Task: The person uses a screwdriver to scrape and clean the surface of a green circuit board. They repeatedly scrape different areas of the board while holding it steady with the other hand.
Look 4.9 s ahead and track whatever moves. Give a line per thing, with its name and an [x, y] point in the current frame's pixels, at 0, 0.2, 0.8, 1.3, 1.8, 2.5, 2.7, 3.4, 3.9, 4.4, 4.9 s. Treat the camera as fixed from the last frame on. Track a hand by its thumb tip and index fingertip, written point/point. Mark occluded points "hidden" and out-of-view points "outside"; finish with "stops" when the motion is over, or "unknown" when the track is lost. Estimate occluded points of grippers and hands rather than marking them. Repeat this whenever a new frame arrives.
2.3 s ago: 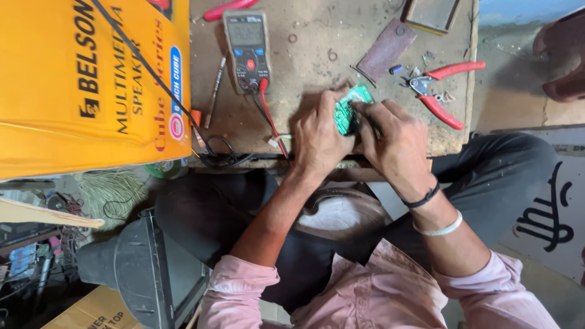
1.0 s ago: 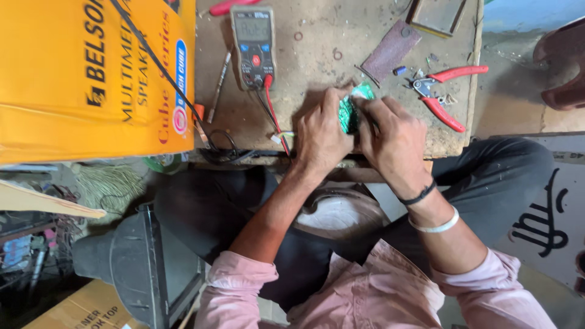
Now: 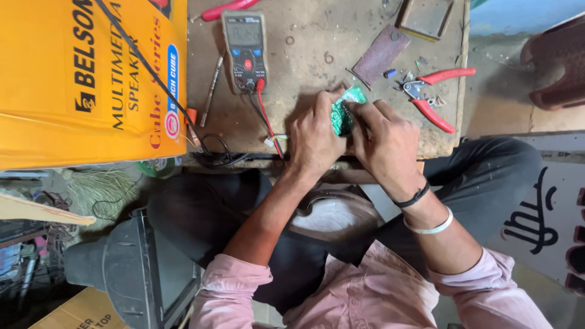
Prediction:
green circuit board: [344, 111] [347, 114] [345, 115] [348, 116] [345, 115] [352, 134] stops
green-handled screwdriver: hidden hidden hidden hidden [381, 113] [378, 109] [376, 101] [377, 103] [379, 103] [374, 103] [372, 105]
left hand: [344, 121]/[338, 98] [345, 125]/[339, 99] [345, 123]/[337, 101] [361, 134]/[339, 101] [329, 97]/[333, 90] [347, 119]/[338, 124] [345, 114]/[343, 123] [338, 116]/[342, 118] [342, 123]/[338, 120] [342, 121]/[338, 122] [348, 120]/[336, 123]
right hand: [357, 127]/[359, 117] [356, 124]/[355, 113] [357, 128]/[357, 115] [374, 109]/[377, 92] [367, 116]/[373, 108] [368, 109]/[373, 113] [370, 103]/[374, 111] [370, 102]/[373, 107] [369, 102]/[373, 106] [366, 103]/[371, 107] [362, 107]/[372, 110]

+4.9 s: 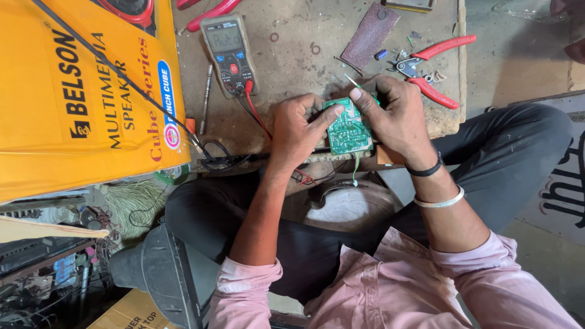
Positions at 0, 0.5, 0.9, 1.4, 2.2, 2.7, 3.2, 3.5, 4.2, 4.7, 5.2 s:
left hand: [340, 110]/[329, 114] [338, 116]/[328, 121] [332, 107]/[329, 109] [330, 107]/[329, 108] [335, 114]/[327, 113] [334, 112]/[324, 117] [335, 109]/[322, 113] [328, 103]/[327, 112] [335, 106]/[320, 118] [330, 106]/[315, 115] [329, 111]/[324, 113]
right hand: [353, 95]/[365, 97] [352, 93]/[370, 99] [346, 101]/[357, 91] [345, 106]/[355, 88] [352, 108]/[356, 89] [354, 107]/[352, 88] [352, 108]/[355, 92] [355, 112]/[356, 86] [348, 116]/[353, 85] [349, 120]/[349, 85] [357, 114]/[352, 79]

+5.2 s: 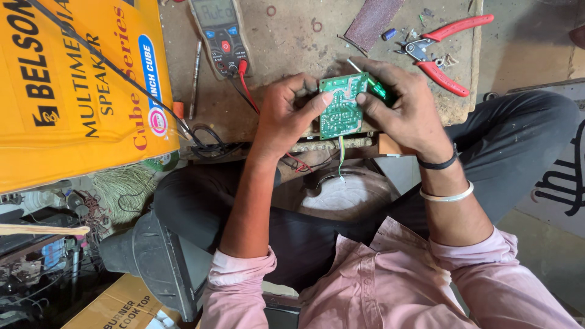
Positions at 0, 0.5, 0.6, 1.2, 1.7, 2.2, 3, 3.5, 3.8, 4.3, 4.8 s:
green circuit board: [342, 106] [340, 100] [341, 99] [341, 99] [324, 70] [325, 74] [323, 69] [322, 68] [327, 72] [326, 73] [322, 75]
green-handled screwdriver: [370, 82] [374, 78] [374, 75] [374, 64] [373, 83] [371, 78] [375, 80] [375, 79] [373, 77] [372, 69] [371, 65]
left hand: [329, 97]/[324, 99] [324, 89]/[318, 98] [325, 89]/[319, 97] [324, 88]/[319, 96] [299, 69]/[297, 77] [303, 72]/[300, 80] [300, 71]/[297, 79] [299, 72]/[295, 77] [306, 73]/[302, 79] [304, 74]/[303, 79] [301, 83]/[299, 87]
right hand: [360, 100]/[355, 61] [364, 84]/[362, 59] [364, 83]/[363, 60] [371, 75]/[371, 59] [346, 106]/[365, 90] [356, 83]/[365, 93] [353, 93]/[362, 85] [351, 93]/[359, 87] [349, 91]/[362, 90] [353, 76]/[362, 89] [353, 73]/[369, 80]

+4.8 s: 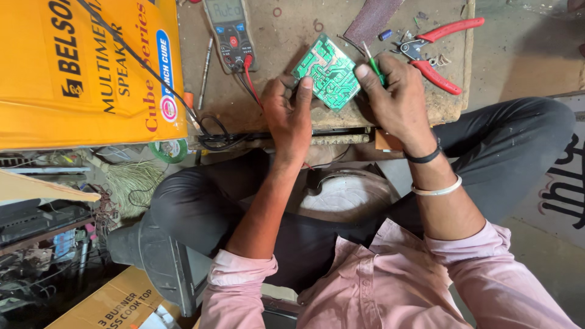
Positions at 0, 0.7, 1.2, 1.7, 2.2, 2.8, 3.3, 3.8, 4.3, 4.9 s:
green circuit board: [328, 73] [330, 73] [341, 73] [337, 83] [339, 86] [350, 88] [347, 86] [349, 90] [346, 93] [343, 84]
green-handled screwdriver: [374, 65] [386, 53] [398, 50] [394, 64] [396, 65] [384, 63] [379, 63] [389, 67] [393, 67] [402, 62]
left hand: [309, 80]/[306, 84] [306, 83]/[306, 89] [322, 87]/[320, 82] [318, 81]/[333, 86] [327, 82]/[336, 90] [338, 94]/[338, 87] [337, 92]/[335, 103] [321, 92]/[326, 113] [330, 90]/[325, 76] [313, 88]/[327, 77]
right hand: [358, 71]/[373, 79] [376, 60]/[372, 79] [382, 52]/[377, 68] [369, 69]/[368, 65] [371, 71]/[371, 69] [344, 81]/[378, 72] [342, 90]/[377, 69] [367, 79]/[378, 77] [377, 74]/[379, 81] [381, 72]/[380, 62]

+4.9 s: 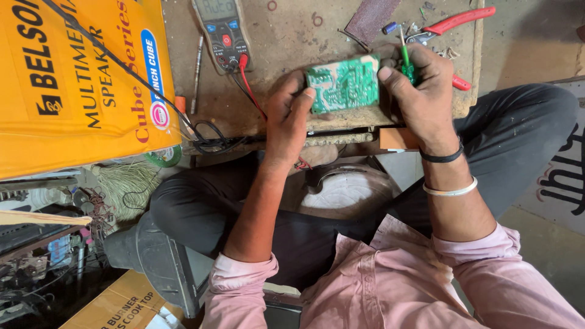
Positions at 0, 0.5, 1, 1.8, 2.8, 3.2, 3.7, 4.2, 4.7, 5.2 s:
green circuit board: [343, 85] [333, 64] [352, 76] [345, 71] [339, 60] [343, 61] [355, 62] [333, 45] [330, 55] [336, 63]
green-handled screwdriver: [406, 60] [402, 67] [396, 72] [380, 76] [396, 63] [411, 57] [420, 54] [386, 69] [381, 66] [386, 62]
left hand: [311, 91]/[326, 78] [305, 87]/[307, 62] [350, 113]/[334, 101] [342, 105]/[326, 86] [305, 84]/[305, 74] [298, 81]/[302, 77] [320, 96]/[321, 96] [316, 89]/[315, 86] [328, 100]/[324, 94] [338, 101]/[334, 96]
right hand: [383, 72]/[382, 60] [374, 75]/[384, 71] [370, 83]/[386, 41] [362, 91]/[377, 34] [377, 72]/[385, 44] [388, 60]/[392, 54] [396, 58]/[404, 38] [361, 80]/[372, 66] [365, 78]/[374, 66] [377, 74]/[374, 66]

